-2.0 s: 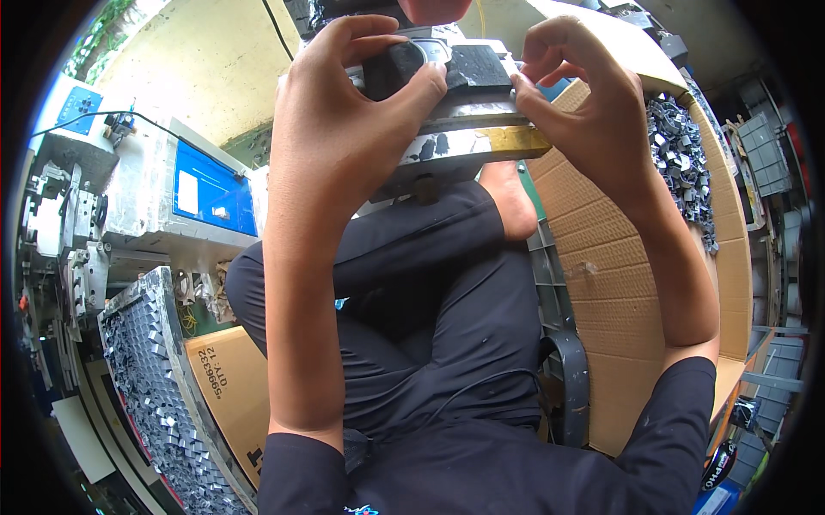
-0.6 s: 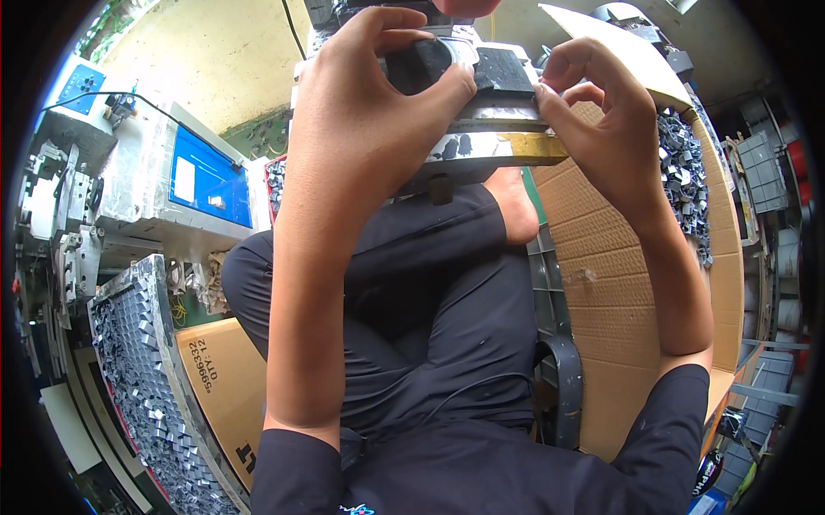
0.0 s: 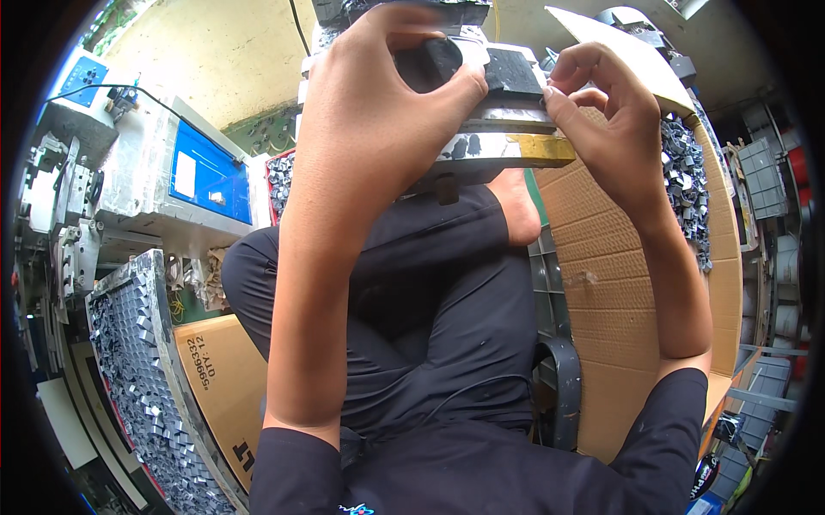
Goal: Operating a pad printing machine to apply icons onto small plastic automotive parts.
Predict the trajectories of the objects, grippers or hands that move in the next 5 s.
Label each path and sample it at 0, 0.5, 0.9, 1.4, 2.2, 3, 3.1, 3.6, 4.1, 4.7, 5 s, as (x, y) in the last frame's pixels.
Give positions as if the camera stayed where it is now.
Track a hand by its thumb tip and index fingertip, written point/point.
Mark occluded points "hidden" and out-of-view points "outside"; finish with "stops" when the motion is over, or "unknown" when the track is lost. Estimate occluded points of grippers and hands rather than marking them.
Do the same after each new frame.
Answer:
small gray plastic button cap: (470, 55) (466, 53) (426, 122) (371, 380) (374, 390) (141, 372) (143, 384) (163, 377) stops
left hand: (478, 76)/(427, 25) (469, 80)/(435, 34) (428, 155)/(408, 66) (358, 408)/(383, 329) (359, 415)/(397, 354) (144, 380)/(135, 366) (143, 388)/(137, 379) (170, 374)/(154, 371) stops
right hand: (552, 96)/(553, 74) (548, 91)/(548, 74) (539, 97)/(540, 81) (560, 81)/(549, 63) (567, 72)/(556, 57) (586, 73)/(578, 58) (583, 71)/(576, 58) (582, 74)/(572, 59) stops

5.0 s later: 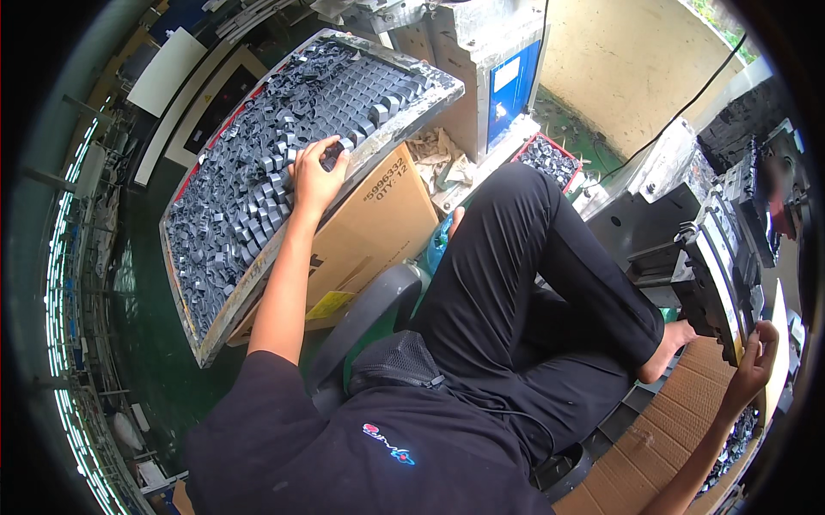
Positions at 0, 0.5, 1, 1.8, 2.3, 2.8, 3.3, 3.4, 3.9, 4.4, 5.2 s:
small gray plastic button cap: hidden hidden hidden hidden (293, 140) (305, 142) (289, 183) (289, 184) (289, 184) hidden hidden
right hand: (756, 336)/(760, 323) (757, 335)/(759, 322) (756, 336)/(760, 323) (756, 336)/(759, 324) (755, 333)/(757, 321) (754, 335)/(759, 321) (756, 333)/(761, 318) (756, 334)/(760, 320) (756, 333)/(761, 319) (752, 329)/(757, 316) (729, 408)/(734, 407)

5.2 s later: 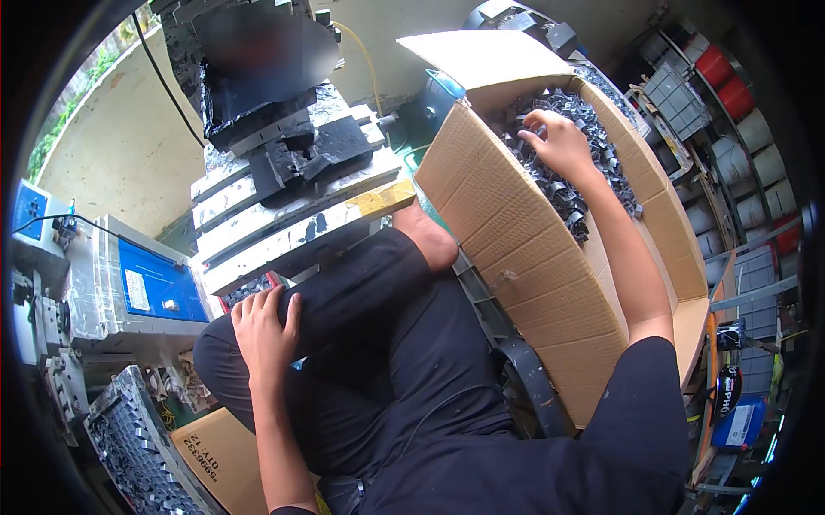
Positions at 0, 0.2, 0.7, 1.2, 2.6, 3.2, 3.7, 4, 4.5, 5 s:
small gray plastic button cap: (530, 130) (531, 128) (494, 118) (391, 144) (321, 129) (312, 136) (311, 141) stops
right hand: (525, 133)/(528, 125) (524, 130)/(532, 118) (501, 117)/(496, 100) (404, 165)/(379, 136) (336, 141)/(323, 112) (326, 156)/(314, 123) (328, 158)/(316, 125) (329, 154)/(316, 126) (330, 154)/(319, 126) (352, 128)/(335, 120)

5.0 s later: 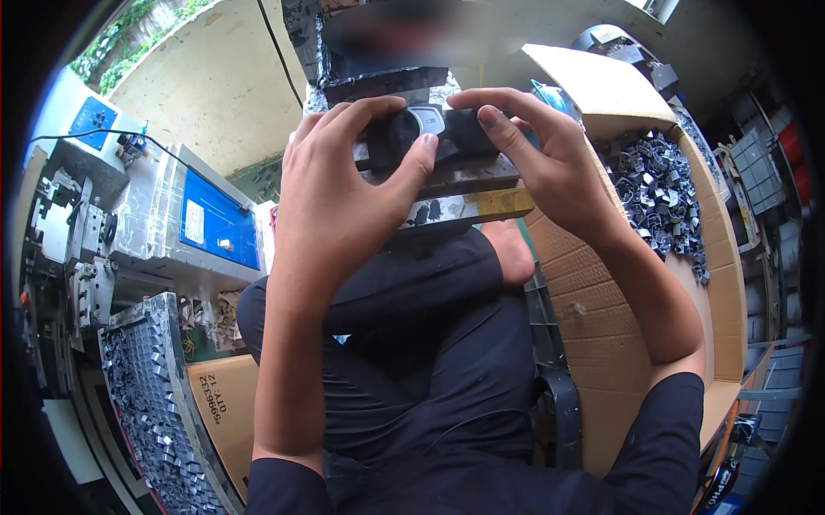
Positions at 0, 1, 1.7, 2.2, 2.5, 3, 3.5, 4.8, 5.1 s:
small gray plastic button cap: (427, 120) (428, 128) (428, 120) (426, 118) (425, 120) (242, 113) hidden hidden hidden
left hand: (423, 145)/(393, 106) (428, 143)/(387, 111) (429, 145)/(381, 107) (426, 144)/(398, 106) (426, 151)/(400, 108) (249, 128)/(239, 115) (278, 227)/(257, 220) (301, 213)/(296, 226) (298, 215)/(296, 228)
right hand: (478, 120)/(459, 107) (488, 114)/(461, 109) (485, 114)/(457, 108) (481, 118)/(457, 112) (482, 118)/(456, 113) (499, 115)/(466, 112) (498, 112)/(468, 109) (499, 118)/(472, 113) (502, 123)/(475, 112)

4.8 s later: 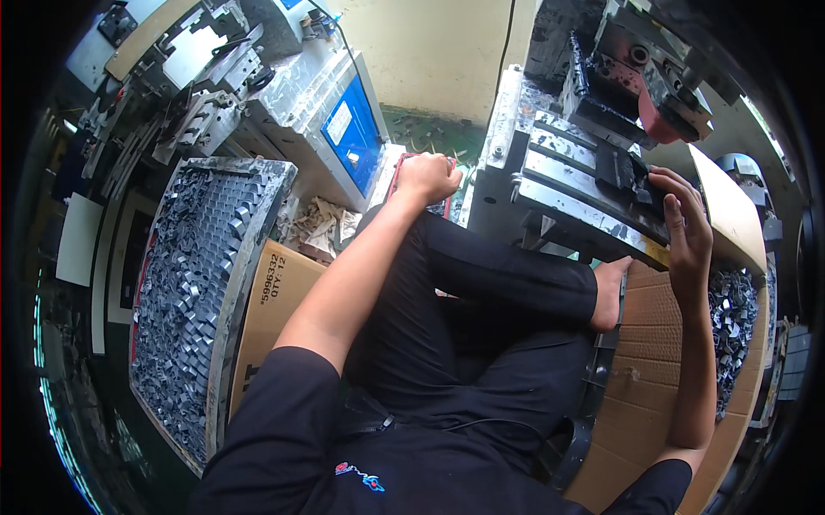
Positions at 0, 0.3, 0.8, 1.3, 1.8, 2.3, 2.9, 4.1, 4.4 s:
small gray plastic button cap: hidden hidden hidden hidden hidden hidden hidden (703, 227) (680, 228)
left hand: (455, 171)/(442, 179) (453, 171)/(443, 180) (462, 188)/(445, 195) (508, 210)/(497, 208) (511, 204)/(504, 199) (513, 196)/(509, 187) (530, 204)/(538, 189) (516, 293)/(517, 249) (503, 318)/(522, 283)
right hand: (670, 196)/(652, 180) (669, 199)/(654, 181) (664, 198)/(659, 181) (662, 193)/(653, 175) (663, 190)/(653, 170) (662, 191)/(651, 173) (679, 188)/(676, 169) (711, 236)/(713, 211) (706, 236)/(688, 203)

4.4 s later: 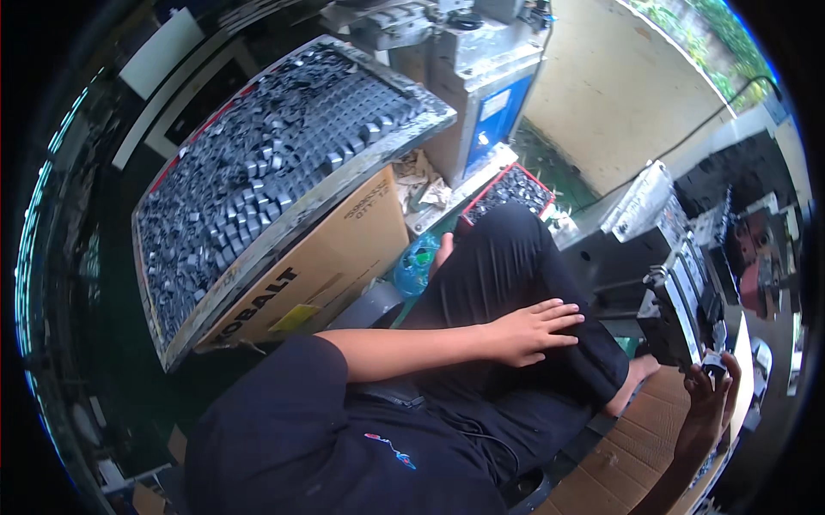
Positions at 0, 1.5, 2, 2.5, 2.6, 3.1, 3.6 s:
small gray plastic button cap: (713, 366) hidden hidden hidden (724, 351) (719, 330) (716, 313)
left hand: (544, 358)/(577, 339) (545, 344)/(572, 334) (546, 344)/(573, 333) (547, 349)/(576, 337) (538, 343)/(568, 331) (535, 341)/(563, 332) unknown

